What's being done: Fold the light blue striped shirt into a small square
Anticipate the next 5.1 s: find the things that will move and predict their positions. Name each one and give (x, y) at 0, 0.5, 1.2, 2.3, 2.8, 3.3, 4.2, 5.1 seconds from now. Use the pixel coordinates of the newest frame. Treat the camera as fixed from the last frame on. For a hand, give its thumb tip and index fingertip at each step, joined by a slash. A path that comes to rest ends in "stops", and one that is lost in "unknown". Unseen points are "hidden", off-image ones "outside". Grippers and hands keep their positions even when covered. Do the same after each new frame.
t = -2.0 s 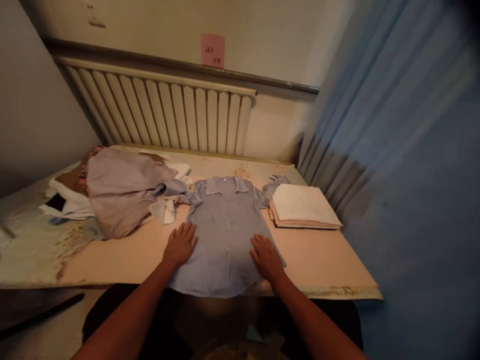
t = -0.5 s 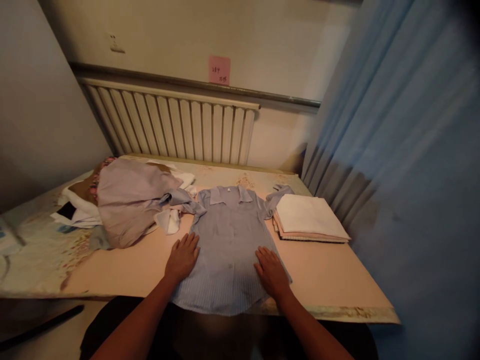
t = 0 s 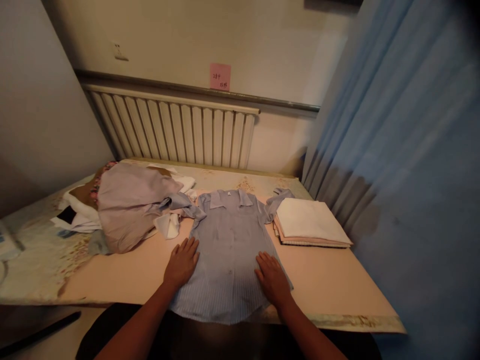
right hand: (259, 270)/(256, 257) (260, 270)/(256, 258) (270, 258)/(265, 251) unknown

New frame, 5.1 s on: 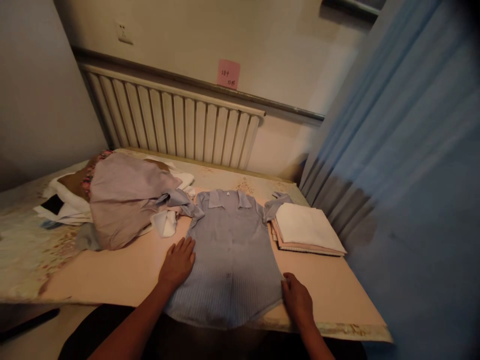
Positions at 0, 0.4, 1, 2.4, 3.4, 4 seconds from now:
left hand: (193, 254)/(196, 242) (183, 259)/(184, 248) (157, 292)/(162, 288) (165, 295)/(164, 298) (160, 299)/(164, 294) (152, 301)/(156, 296)
right hand: (286, 281)/(284, 276) (286, 284)/(285, 278) (287, 287)/(285, 279) (287, 286)/(285, 280) (287, 286)/(285, 280) (286, 292)/(283, 287)

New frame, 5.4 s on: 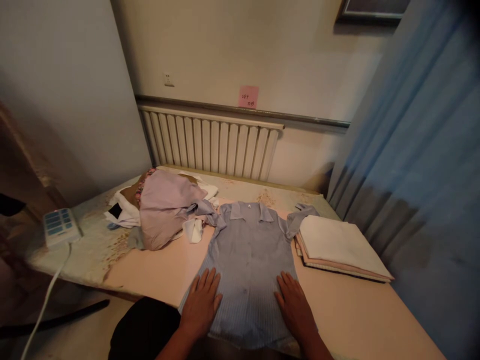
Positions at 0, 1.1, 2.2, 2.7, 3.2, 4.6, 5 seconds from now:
light blue striped shirt: (248, 267) (248, 267) (248, 267) (248, 267) (247, 254) (250, 258) (239, 246)
left hand: (218, 294)/(221, 275) (218, 294)/(220, 275) (223, 253)/(226, 240) (223, 248)/(223, 237) (222, 247)/(224, 236) (221, 247)/(223, 240) (221, 247)/(223, 240)

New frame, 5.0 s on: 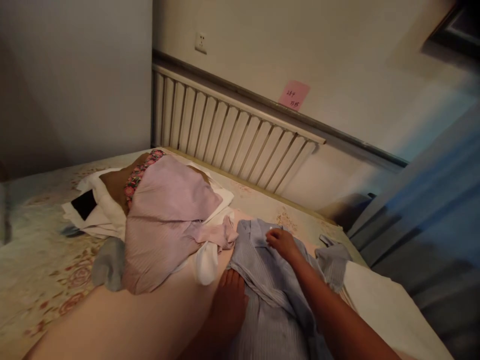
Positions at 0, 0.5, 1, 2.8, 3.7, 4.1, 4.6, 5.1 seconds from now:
light blue striped shirt: (274, 302) (269, 301) (269, 303) (274, 323) (272, 322) (274, 324) stops
right hand: (269, 236)/(265, 241) (237, 221)/(241, 221) (239, 218)/(241, 218) outside outside outside (351, 353)/(348, 351) (356, 348)/(351, 346)

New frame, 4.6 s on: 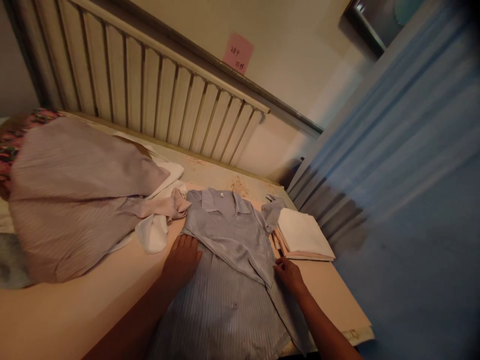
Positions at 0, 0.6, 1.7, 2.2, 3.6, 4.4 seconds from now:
left hand: (199, 251)/(197, 246) (199, 250)/(197, 246) (198, 252)/(198, 246) (199, 252)/(198, 245) (196, 253)/(197, 247) (188, 237)/(189, 238)
right hand: (277, 265)/(276, 265) (279, 261)/(277, 261) (229, 225)/(226, 226) (240, 233)/(238, 236) (256, 275)/(247, 273) (259, 277)/(251, 274)

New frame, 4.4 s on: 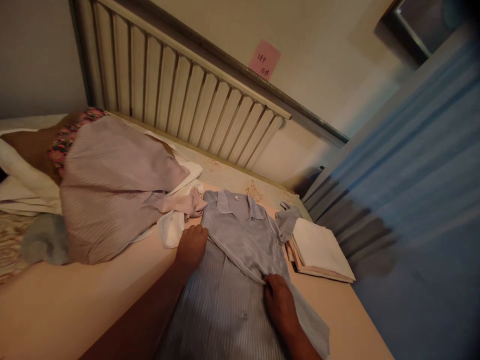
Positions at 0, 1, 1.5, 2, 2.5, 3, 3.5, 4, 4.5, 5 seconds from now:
right hand: (271, 287)/(263, 282) (317, 312)/(314, 305) (333, 301)/(331, 304) unknown

